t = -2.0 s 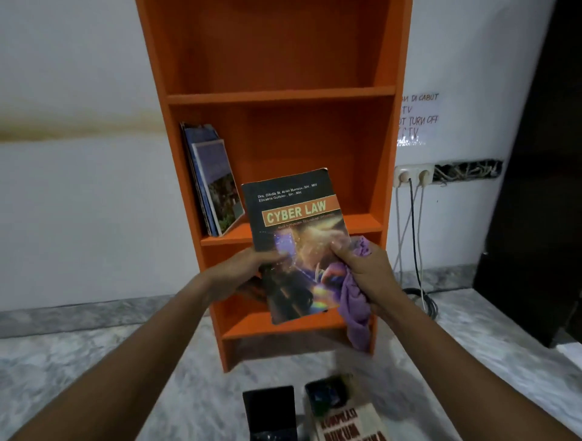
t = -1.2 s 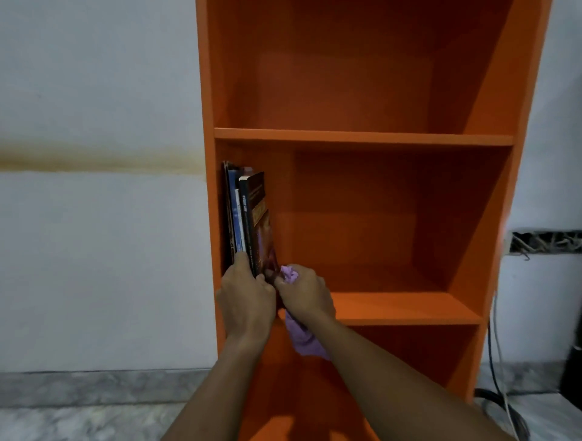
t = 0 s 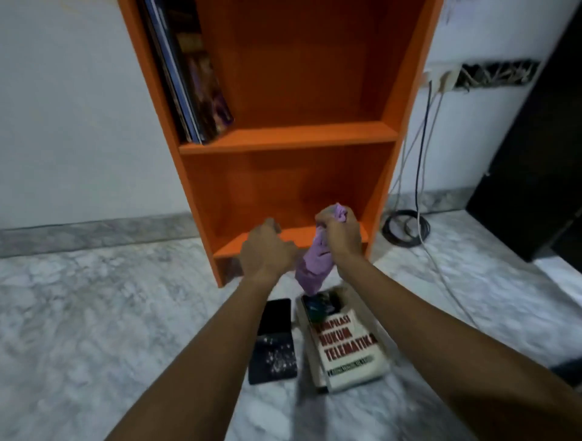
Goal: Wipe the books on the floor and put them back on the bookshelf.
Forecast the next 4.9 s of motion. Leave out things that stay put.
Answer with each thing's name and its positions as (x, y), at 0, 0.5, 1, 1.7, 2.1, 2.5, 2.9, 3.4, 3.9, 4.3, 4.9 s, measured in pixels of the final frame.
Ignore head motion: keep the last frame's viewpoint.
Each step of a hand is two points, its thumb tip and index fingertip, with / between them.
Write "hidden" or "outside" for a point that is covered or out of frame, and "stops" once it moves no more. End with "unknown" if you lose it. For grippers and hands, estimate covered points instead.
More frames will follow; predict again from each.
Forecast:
purple cleaning cloth: (318, 256) (361, 346) (349, 343) (391, 273) (348, 320) (412, 332) (389, 293) (359, 303) (385, 292) (377, 291) (359, 271)
cream Kompilasi Hukum Telematika book: (342, 338) (342, 332) (355, 326) (398, 334) (358, 284) (387, 271) (368, 263) (340, 299) (349, 291) (335, 252) (319, 230)
left hand: (291, 245)/(281, 234) (344, 360)/(338, 359) (349, 363)/(348, 331) (368, 369)/(366, 309) (340, 319)/(338, 276) (343, 305)/(342, 259) (363, 260)/(350, 248) (335, 286)/(341, 267) (324, 278)/(334, 245) (308, 236)/(278, 229) (320, 240)/(304, 234)
right hand: (319, 218)/(323, 223) (361, 345)/(369, 330) (353, 347)/(345, 330) (395, 278)/(391, 279) (358, 314)/(343, 294) (424, 273)/(393, 284) (370, 291)/(375, 281) (350, 304)/(346, 258) (367, 260)/(370, 272) (361, 270)/(361, 265) (345, 240)/(344, 215)

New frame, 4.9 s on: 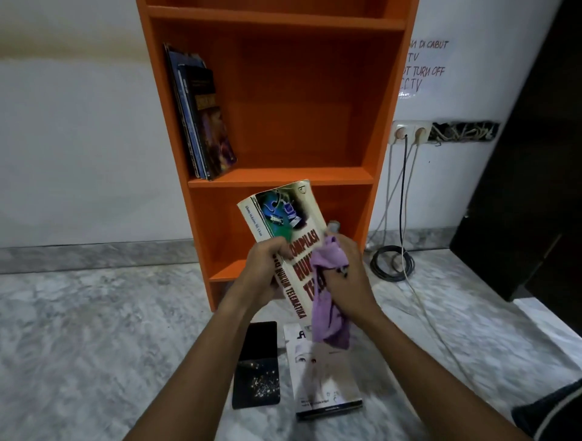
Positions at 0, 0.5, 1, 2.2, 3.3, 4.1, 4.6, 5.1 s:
purple cleaning cloth: (328, 289) (335, 193) (269, 158) (238, 169) (336, 347) (314, 360) (364, 274) (330, 292)
cream Kompilasi Hukum Telematika book: (291, 250) (293, 159) (229, 104) (208, 119) (218, 125) stops
white Allah book: (321, 371) (321, 371) (321, 371) (321, 371) (321, 371) (339, 328) (407, 338) (405, 362)
left hand: (294, 260)/(282, 255) (267, 190)/(275, 173) (224, 137)/(213, 127) (220, 147)/(200, 144) (309, 351)/(301, 342) (317, 388)/(315, 353) (337, 379)/(340, 340) (332, 374)/(340, 346)
right hand: (318, 262)/(319, 242) (326, 156)/(320, 153) (253, 134)/(258, 131) (230, 138)/(235, 158) (329, 320)/(334, 322) (321, 374)/(313, 353) (368, 277)/(370, 271) (329, 306)/(320, 301)

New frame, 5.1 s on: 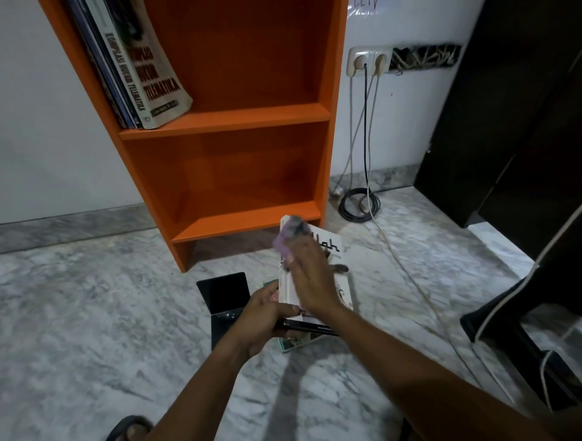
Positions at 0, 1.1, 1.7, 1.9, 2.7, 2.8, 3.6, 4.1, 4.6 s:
purple cleaning cloth: (289, 236) (290, 247) (272, 209) (289, 231) (299, 223) (276, 235) (300, 211) (255, 80) (199, 133)
white Allah book: (314, 277) (252, 222) (287, 278) (255, 255) (258, 194) (235, 209) (245, 198) (189, 53) (147, 51)
left hand: (296, 312)/(303, 286) (272, 201)/(255, 209) (262, 229)/(282, 225) (225, 217)/(254, 214) (292, 194)/(265, 201) (266, 194)/(262, 203) (219, 180)/(234, 181) (180, 81)/(174, 62) (150, 73)/(132, 64)
right hand: (288, 250)/(280, 246) (286, 265)/(278, 244) (282, 198)/(269, 191) (294, 227)/(287, 216) (285, 229)/(284, 226) (274, 248)/(271, 239) (282, 165)/(280, 162) (234, 35)/(253, 40) (173, 85)/(187, 97)

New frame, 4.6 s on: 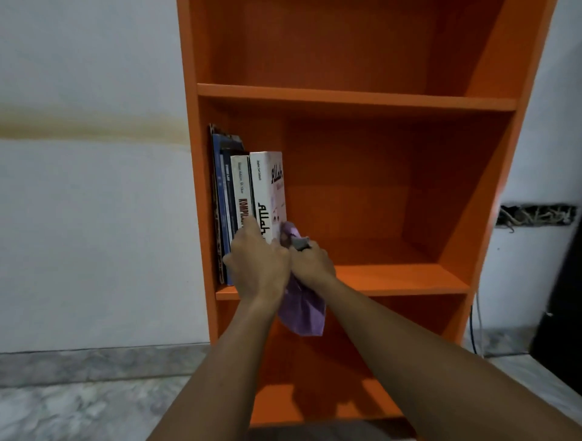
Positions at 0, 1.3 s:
left hand: (275, 235)/(260, 226) (286, 256)/(264, 250)

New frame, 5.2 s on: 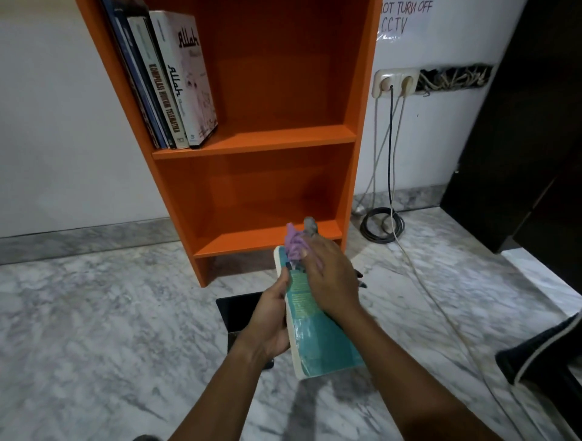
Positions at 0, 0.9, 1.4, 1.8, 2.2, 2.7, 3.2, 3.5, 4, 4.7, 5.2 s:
purple cleaning cloth: (296, 244) (341, 303) (289, 263) (348, 255) (328, 141) (255, 134) (236, 148) (234, 145) (238, 141) (235, 141) (236, 137)
green Arbitrase book: (318, 314) (294, 263) (288, 257) (309, 264) (293, 163) (228, 66) (202, 88) (202, 90) (207, 91) (214, 94) (214, 115)
left hand: (288, 267)/(323, 272) (270, 238)/(274, 245) (275, 242)/(300, 244) (292, 222)/(308, 241) (257, 175)/(262, 167) (213, 96)/(206, 95) (204, 110)/(194, 113) (203, 117)/(193, 117) (206, 119)/(196, 119) (210, 124)/(199, 125) (214, 131)/(198, 135)
right hand: (306, 249)/(301, 234) (319, 268)/(318, 252) (293, 275)/(286, 247) (336, 220)/(333, 209) (323, 106)/(327, 97) (243, 97)/(245, 99) (215, 113)/(227, 124) (219, 113)/(229, 123) (224, 106)/(237, 115) (225, 115)/(234, 120) (228, 109)/(234, 112)

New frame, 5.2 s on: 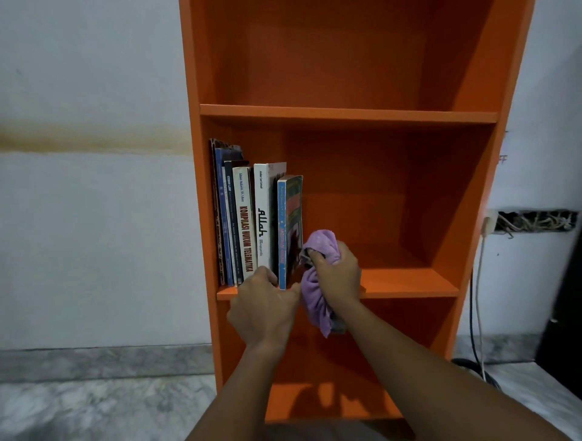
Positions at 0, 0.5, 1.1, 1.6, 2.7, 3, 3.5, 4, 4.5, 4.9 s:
purple cleaning cloth: (318, 282) outside outside outside outside outside outside outside outside outside
left hand: (298, 279)/(278, 281) outside outside outside outside outside outside outside outside outside
right hand: (312, 251)/(318, 254) outside outside outside outside outside outside outside outside outside

